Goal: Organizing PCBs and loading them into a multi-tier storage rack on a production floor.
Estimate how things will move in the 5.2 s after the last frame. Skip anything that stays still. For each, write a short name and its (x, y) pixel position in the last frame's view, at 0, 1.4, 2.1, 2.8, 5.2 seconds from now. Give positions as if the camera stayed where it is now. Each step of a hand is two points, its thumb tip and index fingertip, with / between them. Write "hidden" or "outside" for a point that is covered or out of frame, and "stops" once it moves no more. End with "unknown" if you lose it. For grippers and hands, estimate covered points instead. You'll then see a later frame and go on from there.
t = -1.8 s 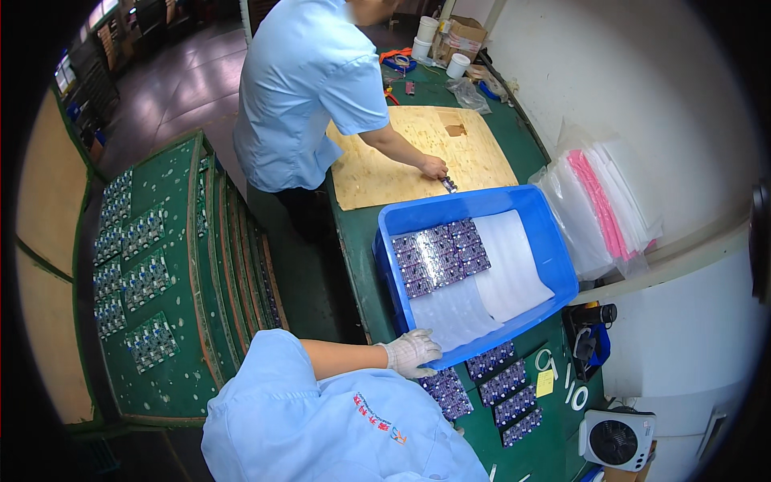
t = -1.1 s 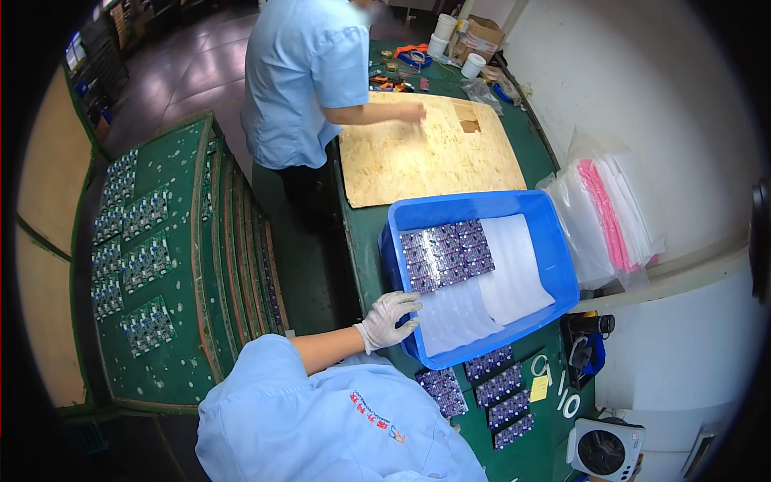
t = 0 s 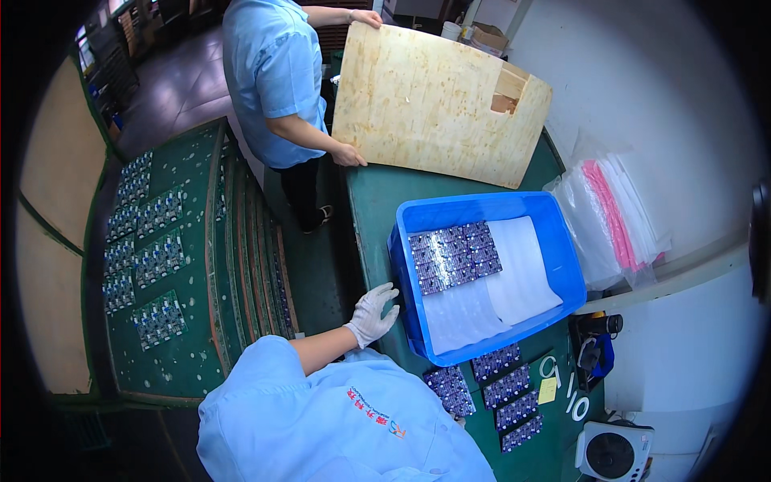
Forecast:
green multi-tier storage rack: (181, 265) (181, 265) (184, 292) (184, 301) (181, 365)
left hand: (397, 309)/(395, 293) (348, 326)/(342, 308) (252, 380)/(226, 355) (233, 412)/(214, 389) (174, 421)/(175, 416)
right hand: (451, 414)/(458, 419) (451, 346)/(461, 333) (404, 447)/(409, 434) unknown

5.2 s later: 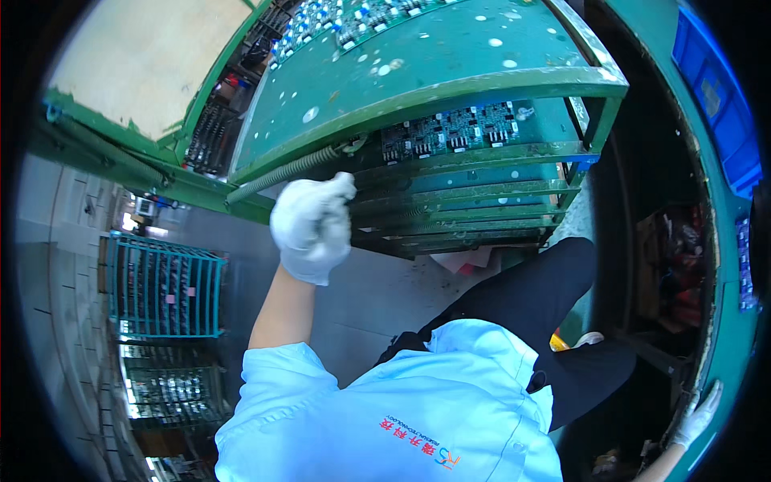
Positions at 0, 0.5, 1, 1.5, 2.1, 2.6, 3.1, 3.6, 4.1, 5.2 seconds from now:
green circuit board panel: (448, 133) (448, 133) (457, 139) (452, 153) hidden hidden hidden (448, 160) (436, 119) (444, 94)
left hand: (333, 196)/(342, 184) (396, 150)/(387, 143) (404, 160)/(392, 152) (396, 171)/(396, 152) (398, 180)/(393, 170) (405, 185)/(399, 161) (402, 189)/(399, 168) (387, 177)/(391, 159) (344, 142)/(349, 127) (364, 129)/(365, 112)
right hand: (703, 392)/(720, 380) (578, 222)/(577, 181) (517, 135)/(518, 102) (529, 152)/(521, 130) (538, 166)/(535, 143) (536, 163)/(529, 139) (528, 162)/(526, 137) (530, 154)/(525, 134) (510, 130)/(509, 102) (524, 87)/(521, 88)

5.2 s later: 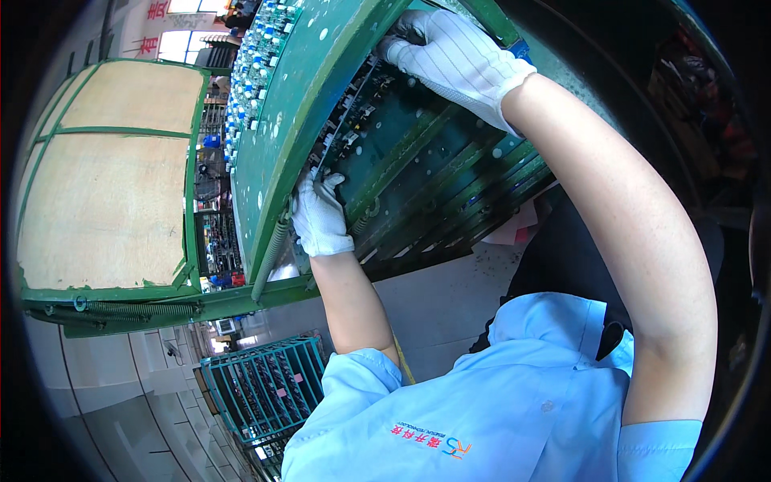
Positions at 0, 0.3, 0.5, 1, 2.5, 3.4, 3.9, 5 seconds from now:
green circuit board panel: (348, 106) hidden hidden hidden hidden hidden (401, 71) (405, 91)
left hand: (322, 178)/(313, 164) (321, 166)/(304, 156) (318, 162)/(303, 156) (322, 160)/(309, 163) (321, 131)/(336, 133) (328, 144)/(328, 140) (328, 146)/(318, 130) (305, 207)/(286, 201)
right hand: (392, 44)/(403, 44) (394, 40)/(398, 37) (399, 38)/(402, 32) (407, 53)/outside (370, 91)/(363, 73) (560, 134)/(529, 95) (681, 233)/(680, 211) (678, 219)/(677, 210)

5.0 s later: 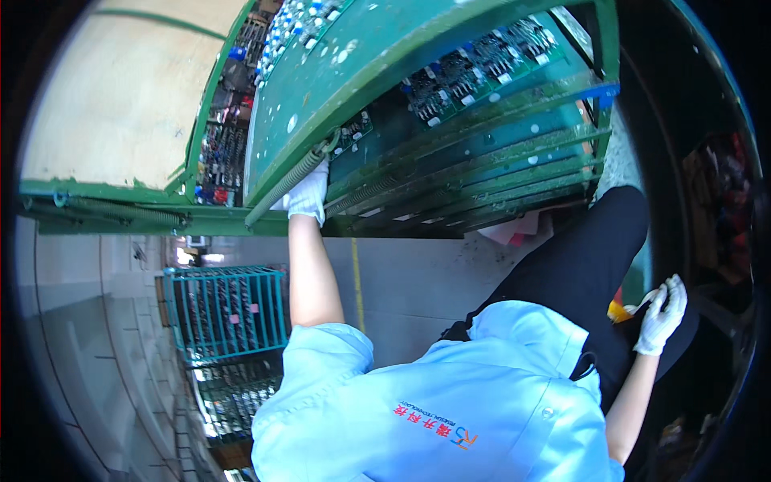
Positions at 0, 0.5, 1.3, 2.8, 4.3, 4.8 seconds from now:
green multi-tier storage rack: (373, 102) (373, 102) (373, 102) (362, 61) (361, 58) (382, 64)
green circuit board panel: (351, 130) (344, 115) (410, 48) stops
left hand: (326, 145)/(306, 133) (328, 138)/(322, 131) (338, 146)/(323, 132) (288, 148)/(283, 147) (267, 185)/(250, 170) (267, 193)/(251, 190)
right hand: (667, 289)/(669, 281) (665, 295)/(668, 290) (668, 289)/(669, 288) (672, 286)/(671, 284) (680, 247)/(681, 247) (687, 233)/(689, 235)

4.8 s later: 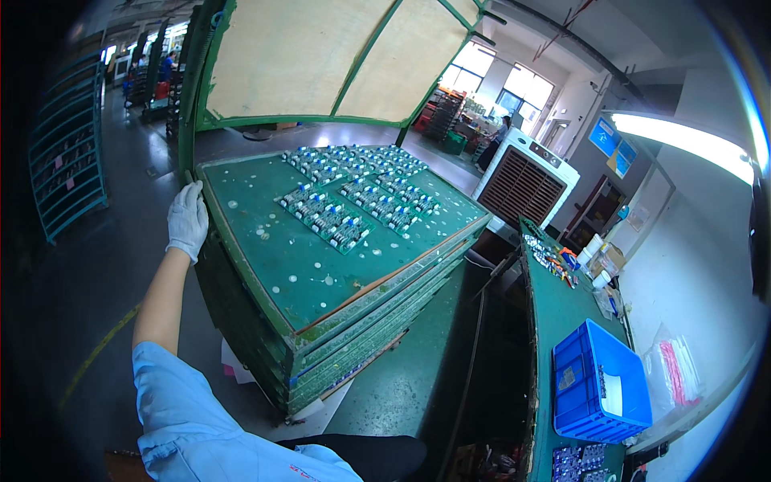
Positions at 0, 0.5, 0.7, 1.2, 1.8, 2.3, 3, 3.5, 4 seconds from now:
green multi-tier storage rack: (331, 253) (343, 258) (342, 269) (339, 282) (329, 285) (327, 265) stops
left hand: (200, 201)/(200, 183) (194, 219)/(184, 209) (205, 273)/(195, 255) (266, 348)/(249, 345) (259, 344)/(242, 351) (242, 351)/(235, 359) (235, 359)/(234, 370) (242, 359)/(239, 368) (234, 349)/(230, 357)
right hand: outside outside outside outside outside outside (419, 463)/(412, 465) (420, 461)/(414, 462) (425, 459)/(419, 459)

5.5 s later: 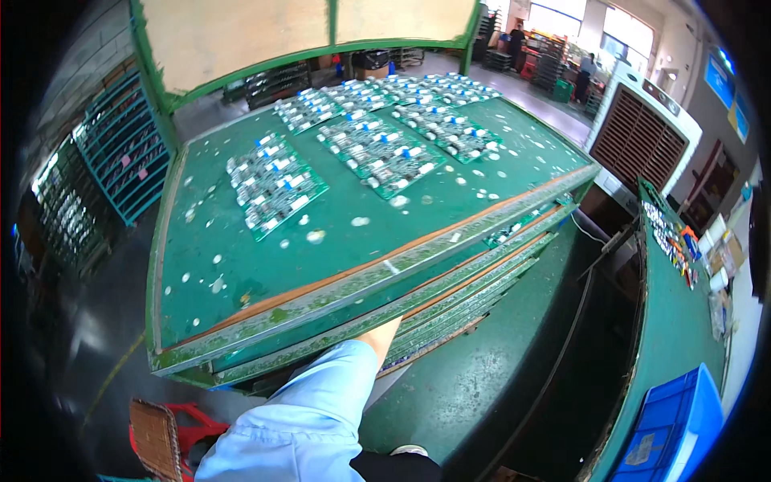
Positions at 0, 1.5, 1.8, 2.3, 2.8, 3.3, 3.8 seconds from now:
green circuit board panel: hidden (480, 348) (440, 461) outside outside outside outside
left hand: (388, 209)/(382, 211) (447, 365)/(455, 351) (404, 431)/(422, 425) (364, 472)/(388, 466) (368, 470)/(390, 459) (370, 471)/(389, 465) outside/(396, 480)

